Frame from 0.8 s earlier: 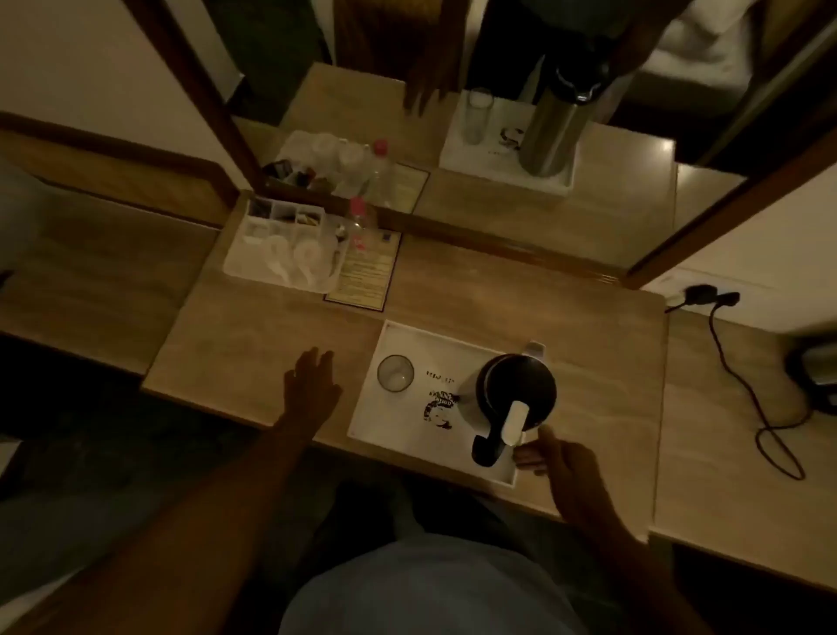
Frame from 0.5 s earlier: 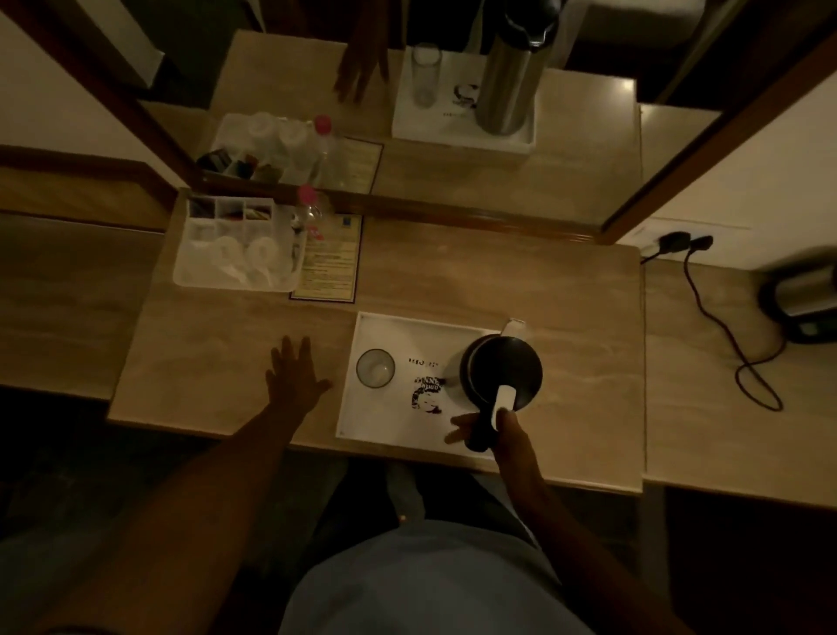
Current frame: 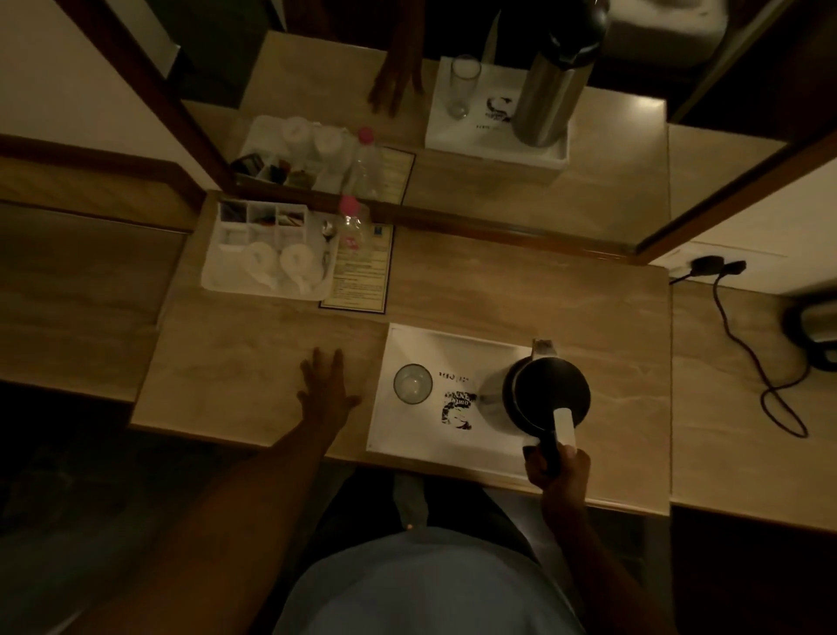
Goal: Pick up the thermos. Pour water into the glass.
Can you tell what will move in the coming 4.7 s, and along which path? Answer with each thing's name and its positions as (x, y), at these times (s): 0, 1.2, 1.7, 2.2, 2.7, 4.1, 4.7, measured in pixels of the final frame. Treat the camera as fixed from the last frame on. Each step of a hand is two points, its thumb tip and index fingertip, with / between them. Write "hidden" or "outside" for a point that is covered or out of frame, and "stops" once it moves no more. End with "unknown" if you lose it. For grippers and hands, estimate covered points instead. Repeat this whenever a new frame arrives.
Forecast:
steel thermos with black lid: (541, 398) (468, 425) (467, 425) (465, 423) (470, 423) stops
right hand: (538, 435)/(534, 468) (504, 423)/(520, 471) (495, 420)/(506, 459) (485, 412)/(502, 452) (488, 411)/(502, 452) (486, 411)/(497, 453) (485, 409)/(495, 448)

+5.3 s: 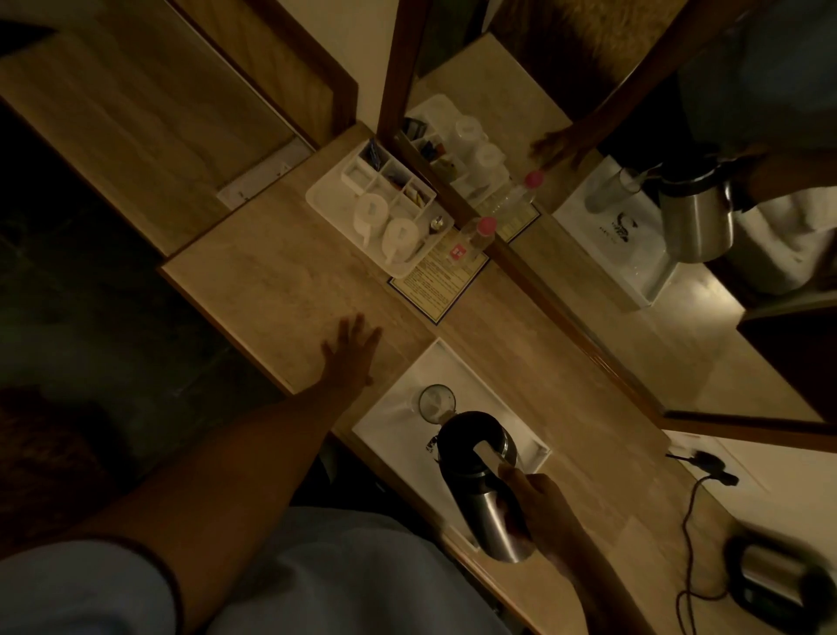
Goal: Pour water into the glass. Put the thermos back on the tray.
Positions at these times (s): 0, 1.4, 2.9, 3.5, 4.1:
steel thermos with black lid: (483, 481) (483, 477) (482, 477) (476, 473) (495, 467)
right hand: (502, 467)/(489, 503) (496, 450)/(492, 494) (495, 449)/(488, 498) (505, 478)/(495, 529) (529, 509)/(502, 541)

